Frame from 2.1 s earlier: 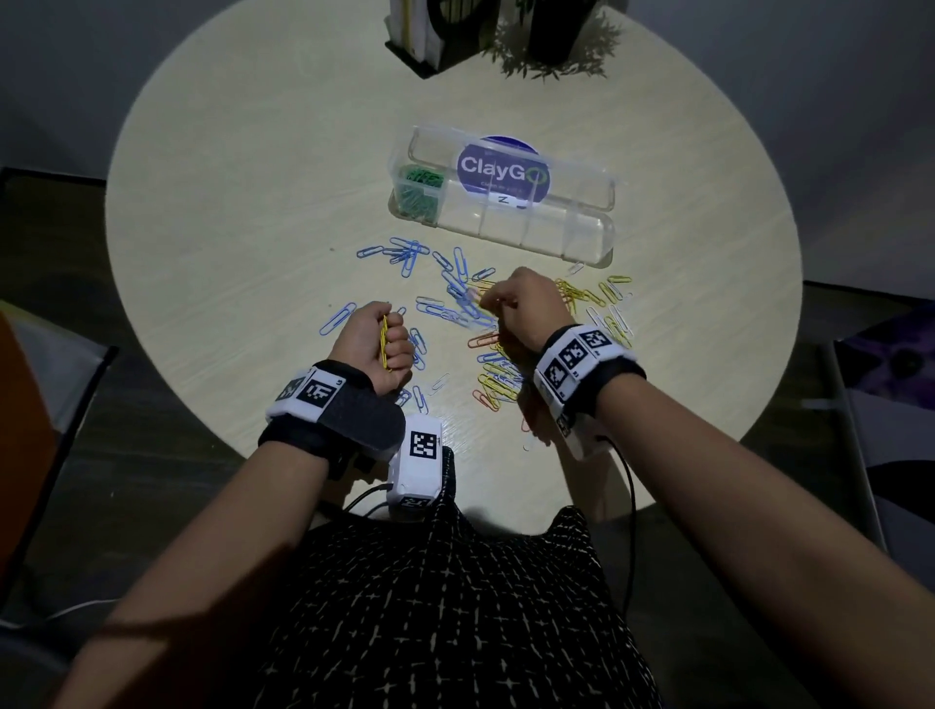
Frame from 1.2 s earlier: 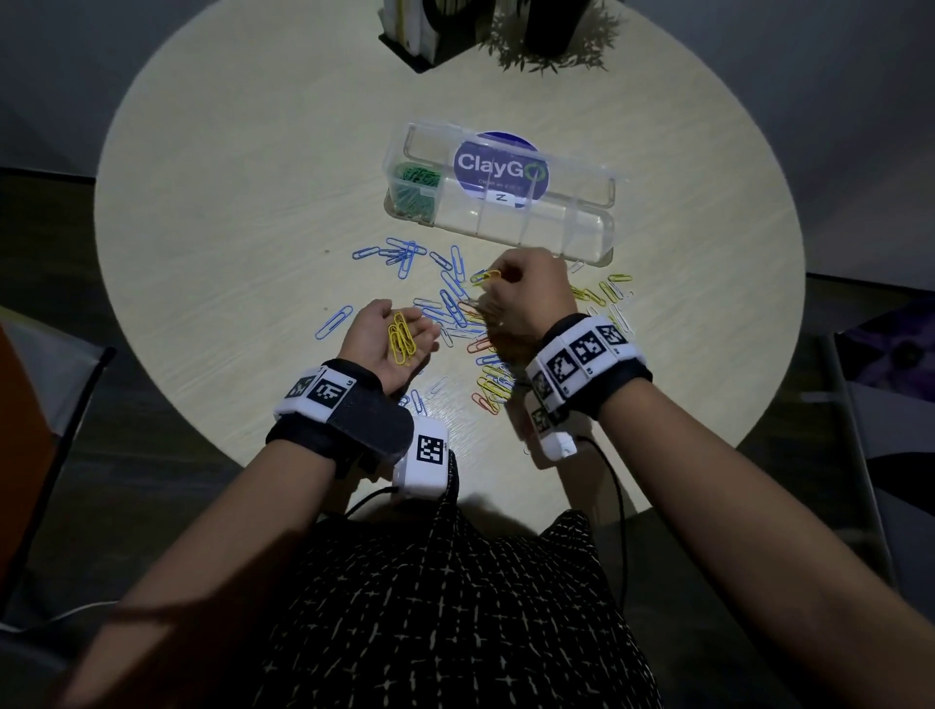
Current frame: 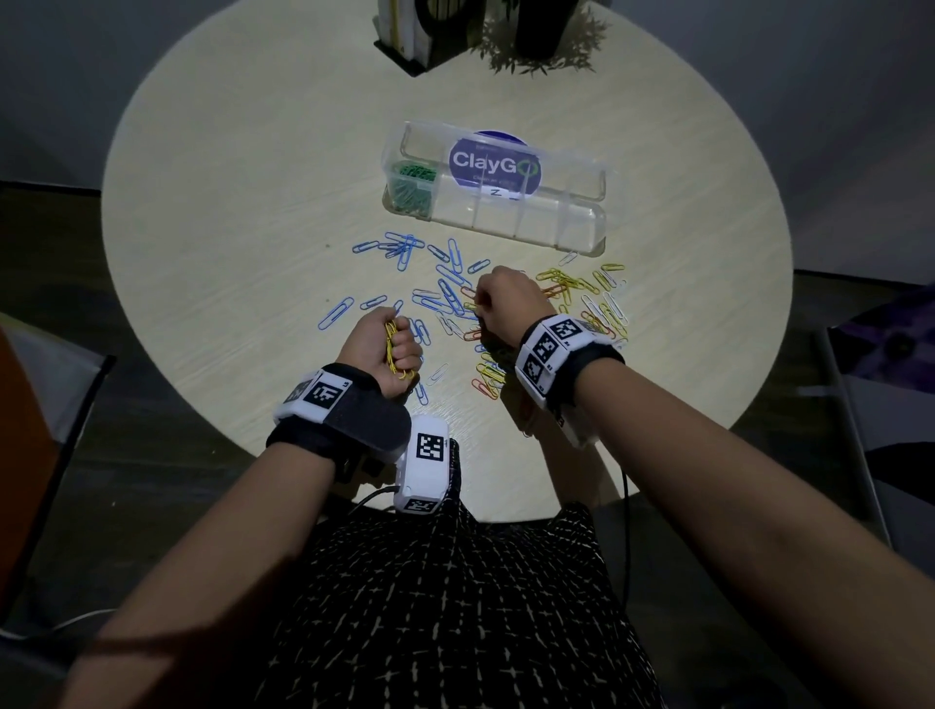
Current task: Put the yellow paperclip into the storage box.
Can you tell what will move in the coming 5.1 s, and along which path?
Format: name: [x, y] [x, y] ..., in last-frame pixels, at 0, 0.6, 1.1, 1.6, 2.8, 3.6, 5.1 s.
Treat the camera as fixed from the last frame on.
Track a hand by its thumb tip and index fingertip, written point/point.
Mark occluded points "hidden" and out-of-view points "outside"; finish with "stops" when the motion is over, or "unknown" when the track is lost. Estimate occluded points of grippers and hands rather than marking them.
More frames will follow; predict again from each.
bunch of yellow paperclips: [393, 348] [424, 330] [424, 317] [454, 312] [461, 319] [468, 323] [470, 184]
left hand: [399, 312]/[398, 324] [422, 298]/[443, 300] [428, 281]/[438, 288] [445, 276]/[485, 276] [462, 286]/[478, 290] [473, 291]/[501, 286] [478, 200]/[499, 204]
right hand: [479, 300]/[480, 298] [447, 292]/[444, 290] [558, 269]/[555, 269] [574, 274]/[564, 271] [556, 272]/[548, 274] [490, 291]/[481, 290] [627, 260]/[620, 266]

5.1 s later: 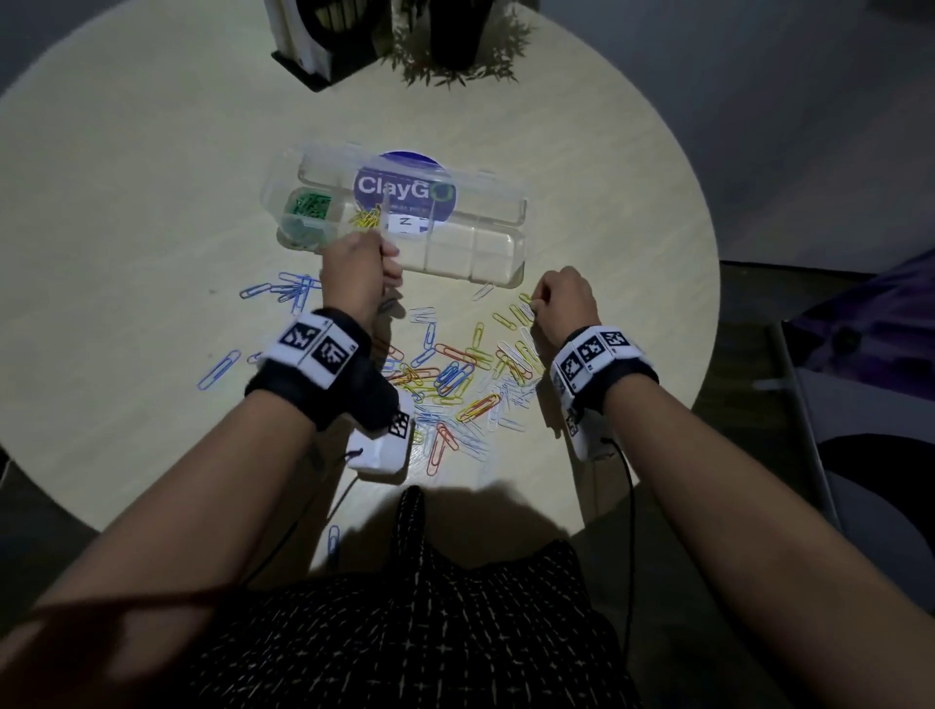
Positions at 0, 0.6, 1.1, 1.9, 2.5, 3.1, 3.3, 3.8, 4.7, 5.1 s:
bunch of yellow paperclips: hidden hidden [418, 349] [374, 373] [399, 373] [375, 384] [377, 382] [394, 390] [328, 399] [343, 404]
left hand: [371, 240]/[389, 247] [382, 309]/[407, 313] [400, 316]/[438, 327] [366, 340]/[383, 344] [387, 336]/[425, 345] [380, 354]/[377, 375] [382, 354]/[379, 372] [388, 353]/[426, 362] [337, 379]/[329, 399] [342, 375]/[342, 389]
right hand: [545, 292]/[540, 296] [524, 315]/[520, 305] [456, 309]/[454, 310] [485, 328]/[490, 324] [423, 323]/[426, 325] [487, 354]/[489, 350] [485, 349]/[486, 341] [428, 362]/[429, 359] [430, 377]/[432, 369] [455, 373]/[460, 366]

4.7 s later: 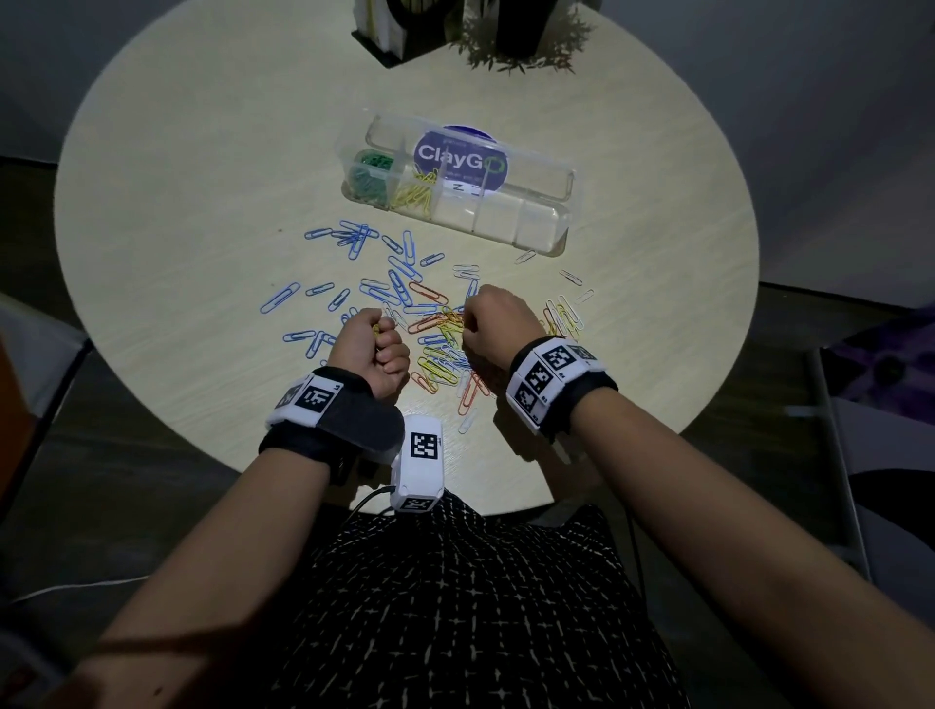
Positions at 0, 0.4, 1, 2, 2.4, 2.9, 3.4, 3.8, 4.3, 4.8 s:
bunch of yellow paperclips: [375, 330] [388, 337] [387, 343] [387, 347] [409, 338] [393, 344] [425, 349] [430, 337] stops
left hand: [385, 315]/[378, 327] [389, 313]/[390, 320] [390, 315]/[391, 322] [376, 310]/[403, 315] [418, 314]/[414, 329] [402, 320]/[398, 332] [425, 314]/[448, 320] [441, 313]/[437, 327] stops
right hand: [469, 325]/[470, 321] [493, 323]/[497, 320] [472, 327]/[461, 324] [449, 289]/[447, 285] [501, 309]/[495, 309] [492, 330]/[495, 327] [438, 322]/[445, 323] [582, 315]/[566, 313] [599, 318]/[594, 312] [560, 323]/[551, 315]

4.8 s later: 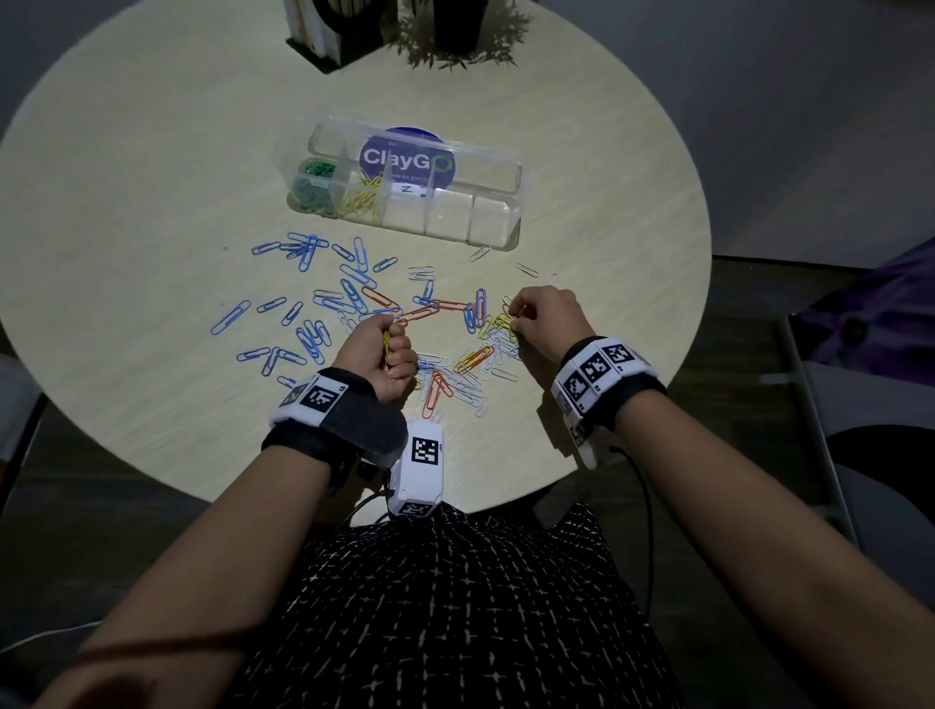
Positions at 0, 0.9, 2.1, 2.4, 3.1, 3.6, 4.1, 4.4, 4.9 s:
bunch of yellow paperclips: [386, 344] [386, 350] [376, 210] [374, 176] hidden hidden hidden hidden hidden
left hand: [396, 319]/[390, 330] [386, 315]/[396, 324] [370, 135]/[373, 149] [348, 139]/[368, 155] [339, 313]/[352, 313] [326, 308]/[338, 308] [329, 322]/[341, 321] [337, 323]/[348, 324] [387, 328]/[412, 343]
right hand: [518, 316]/[510, 309] [506, 318]/[507, 322] [502, 290]/[492, 293] [496, 301]/[495, 299] [515, 312]/[520, 318] [501, 322]/[503, 321] [513, 328]/[513, 328] [504, 335]/[507, 326] [419, 314]/[424, 312]

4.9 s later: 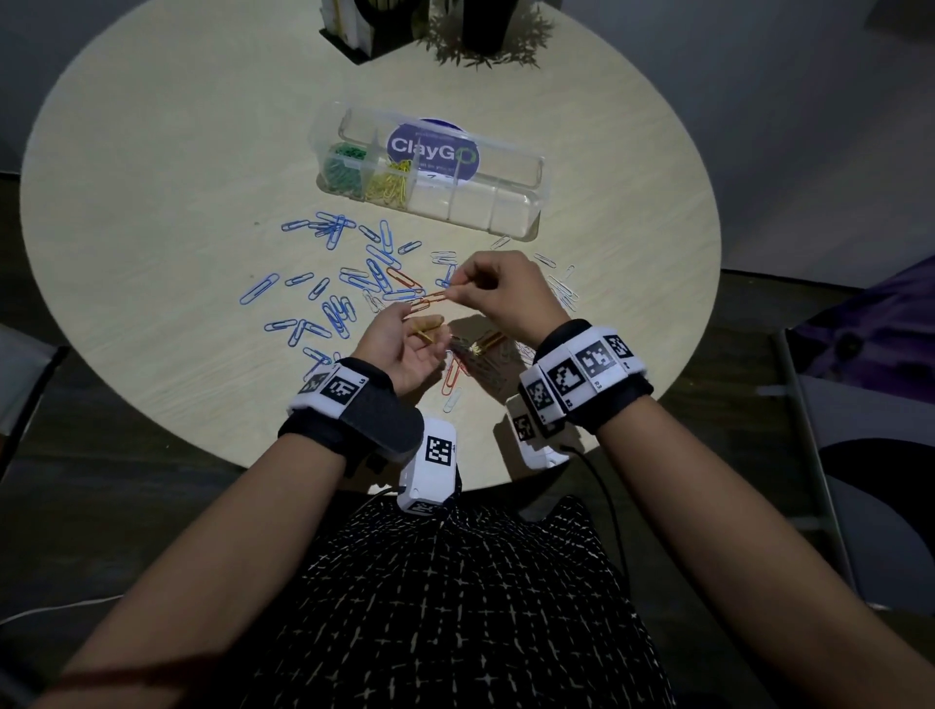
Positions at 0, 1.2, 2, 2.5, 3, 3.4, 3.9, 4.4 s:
bunch of yellow paperclips: [424, 336] [373, 346] [335, 356] [339, 356] [323, 357] [309, 368] [327, 363] [343, 354]
left hand: [412, 306]/[437, 319] [373, 318]/[378, 325] [339, 334]/[339, 338] [334, 329]/[355, 330] [328, 342]/[324, 355] [305, 344]/[308, 345] [317, 336]/[339, 336] [336, 329]/[351, 331]
right hand: [447, 291]/[450, 290] [500, 301]/[503, 290] [418, 344]/[427, 336] [420, 309]/[423, 315] [420, 342]/[416, 343] [410, 349]/[413, 346] [381, 333]/[378, 326] [426, 297]/[418, 299]

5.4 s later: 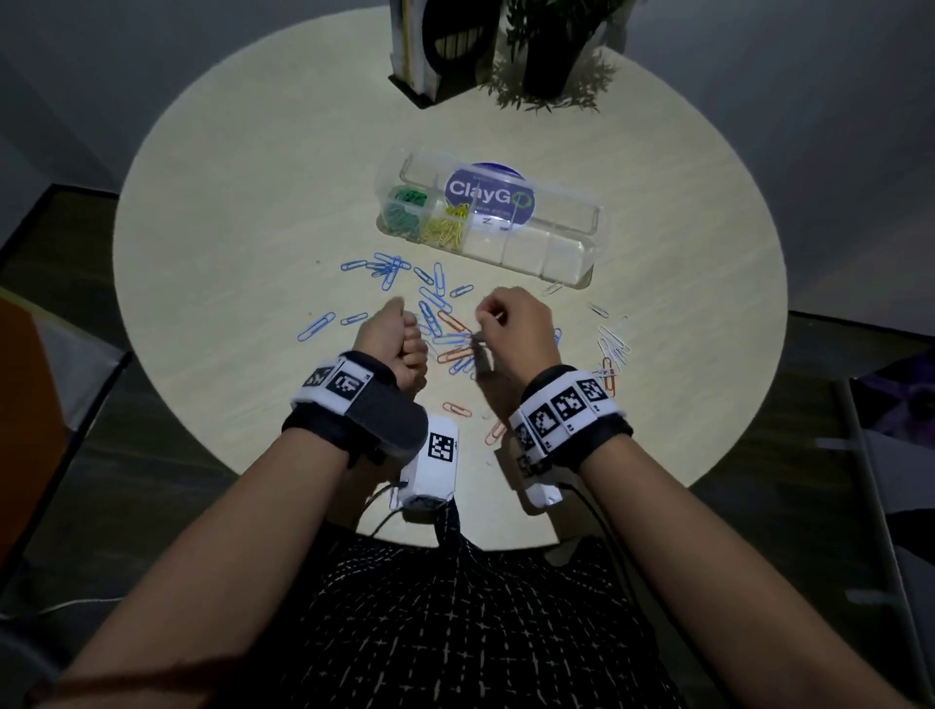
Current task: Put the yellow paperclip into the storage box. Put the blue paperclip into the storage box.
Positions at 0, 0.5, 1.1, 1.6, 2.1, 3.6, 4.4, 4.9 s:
bunch of blue paperclips: [386, 268] [386, 268] [386, 268] [386, 268] [386, 268] [329, 302] [289, 316] [292, 333]
blue paperclip: hidden hidden hidden hidden hidden hidden [352, 317] [312, 293]
left hand: [400, 301]/[403, 322] [460, 131]/[457, 183] [350, 181]/[368, 190] [298, 290]/[314, 283] [315, 287]/[343, 288] [300, 274]/[309, 275] [268, 285]/[272, 283] [259, 299]/[282, 294]
right hand: [483, 313]/[476, 319] [507, 330]/[503, 328] [467, 292]/[460, 293] [439, 279]/[441, 279] [380, 272]/[376, 270] [345, 228]/[342, 231] [365, 311]/[356, 308] [322, 296]/[318, 295]

